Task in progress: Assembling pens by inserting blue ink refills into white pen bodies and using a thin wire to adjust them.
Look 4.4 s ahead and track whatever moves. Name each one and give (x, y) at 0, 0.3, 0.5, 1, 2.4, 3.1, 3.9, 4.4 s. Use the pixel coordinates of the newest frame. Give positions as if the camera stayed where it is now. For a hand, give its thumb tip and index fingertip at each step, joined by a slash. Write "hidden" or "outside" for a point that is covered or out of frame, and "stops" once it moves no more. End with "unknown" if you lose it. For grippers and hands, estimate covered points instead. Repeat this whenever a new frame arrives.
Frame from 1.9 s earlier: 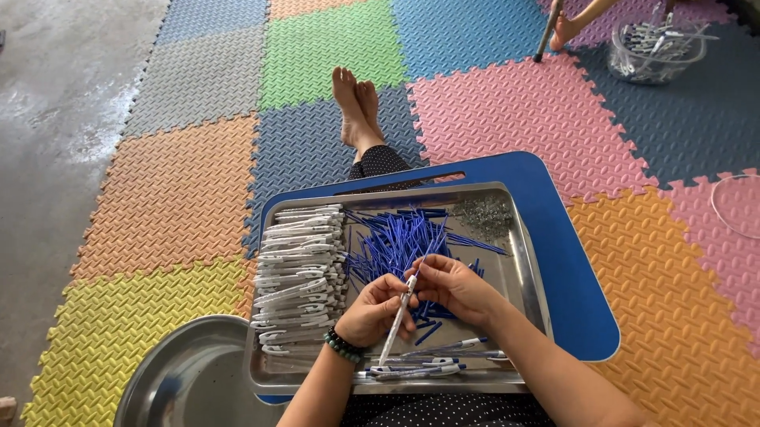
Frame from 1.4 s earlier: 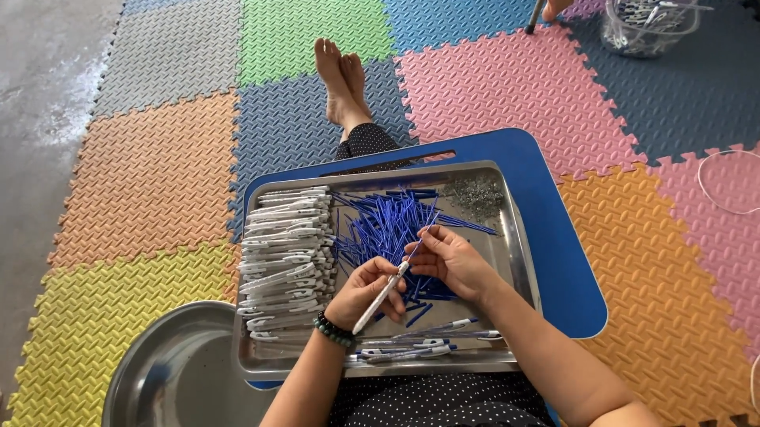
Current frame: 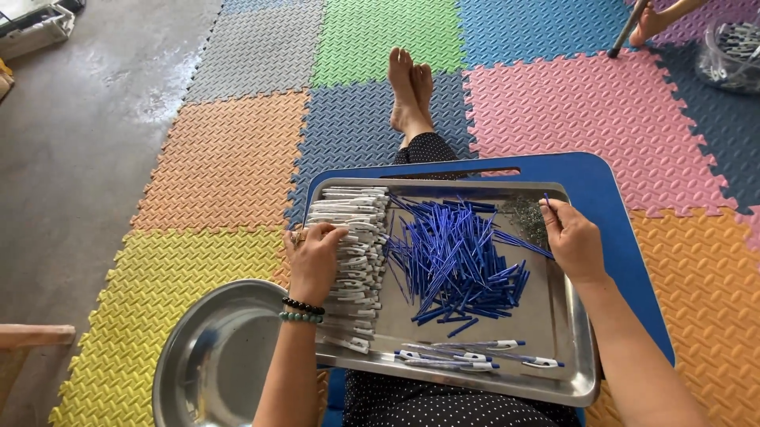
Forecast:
thin blue ink refill tool: (547, 204) (547, 203) (550, 200) (548, 197) (483, 254) (479, 260) (473, 268) (470, 273)
left hand: (333, 241)/(347, 232) (341, 242)/(349, 231) (393, 268)/(399, 253) (452, 356)/(450, 344) (430, 280)/(434, 253) (433, 282)/(439, 249) stops
right hand: (540, 207)/(542, 202) (541, 207)/(542, 204) (543, 203)/(545, 202) (545, 203)/(548, 200) (449, 262)/(455, 254) (441, 270)/(448, 264) (441, 276)/(447, 271) (443, 279)/(447, 275)

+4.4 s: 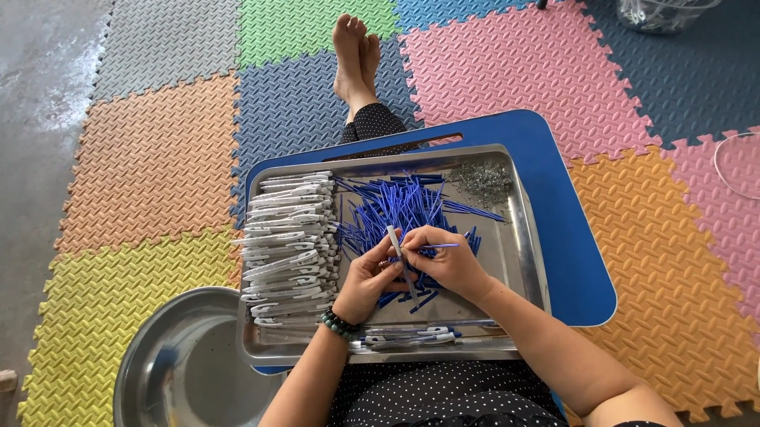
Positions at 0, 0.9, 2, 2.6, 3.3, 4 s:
white pen body: (401, 261) (404, 267) (403, 283) (387, 271) hidden hidden
thin blue ink refill tool: (430, 247) (416, 221) hidden (484, 179) (533, 171) (534, 175)
left hand: (398, 265)/(395, 230) (399, 269)/(400, 233) (398, 279)/(408, 253) (384, 270)/(387, 231) (273, 251)/(292, 234) (212, 229)/(242, 202)
right hand: (404, 257)/(407, 252) (413, 227)/(409, 214) (422, 212)/(414, 224) (475, 179)/(477, 182) (522, 167)/(520, 172) (522, 172)/(523, 175)

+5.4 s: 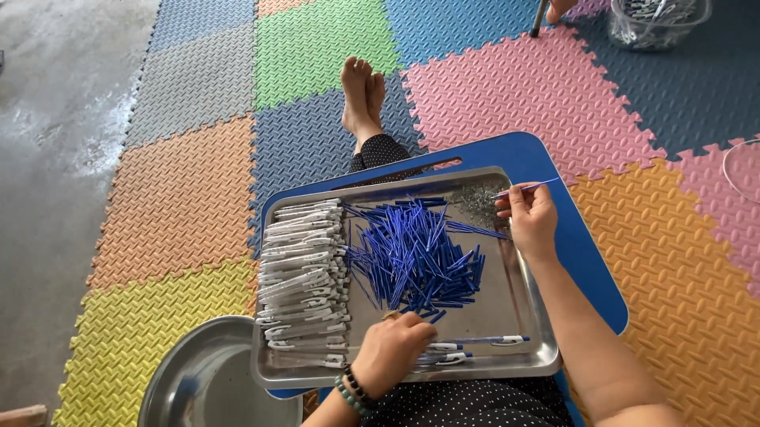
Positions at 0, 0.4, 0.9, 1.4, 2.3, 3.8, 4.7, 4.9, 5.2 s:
white pen body: (489, 340) (489, 343) (403, 260) (397, 268) (402, 270) (410, 301) (397, 300) (398, 301) (394, 309)
thin blue ink refill tool: (527, 186) (527, 191) (508, 196) (425, 243) (432, 254) (469, 214) (431, 225) (416, 244) (429, 233)
left hand: (430, 335)/(433, 334) (474, 345)/(469, 342) (407, 271)/(400, 240) (397, 275)/(392, 246) (403, 278)/(394, 247) (415, 305)/(422, 286) (401, 300)/(410, 262) (402, 298)/(409, 260) (399, 294)/(406, 260)
right hand: (513, 189)/(514, 189) (512, 191)/(513, 193) (487, 200)/(495, 197) (398, 257)/(404, 251) (401, 264)/(406, 258) (484, 202)/(471, 204) (440, 224)/(431, 226) (412, 254)/(405, 248) (428, 235)/(422, 239)

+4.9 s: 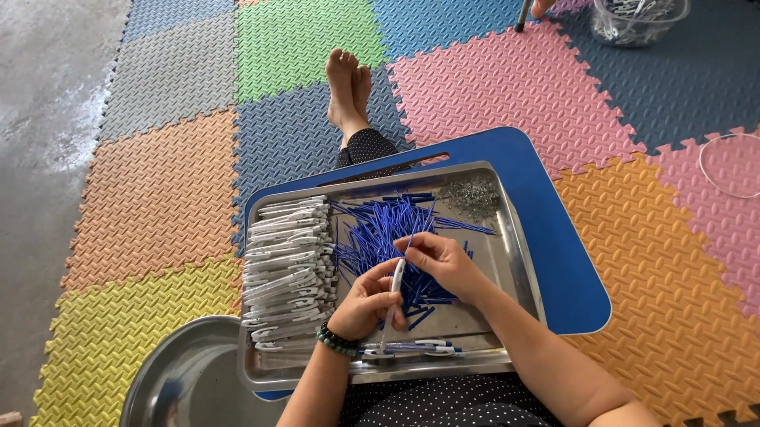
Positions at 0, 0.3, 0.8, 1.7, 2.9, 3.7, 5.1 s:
white pen body: (392, 299) (388, 307) (381, 300) (287, 253) hidden hidden hidden
white pen body: hidden hidden hidden hidden hidden (429, 348) (410, 280)
thin blue ink refill tool: (410, 242) (423, 231) (498, 173) (520, 177) (519, 181) (514, 181) (504, 176)
left hand: (396, 296)/(402, 258) (393, 292)/(399, 258) (384, 286)/(393, 273) (291, 257)/(292, 241) (422, 341)/(424, 340) (423, 356)/(427, 348) (416, 287)/(414, 265)
right hand: (406, 252)/(398, 246) (422, 233)/(416, 236) (494, 171)/(491, 174) (518, 174)/(513, 175) (512, 182)/(509, 180) (509, 183)/(506, 182) (497, 181)/(492, 181)

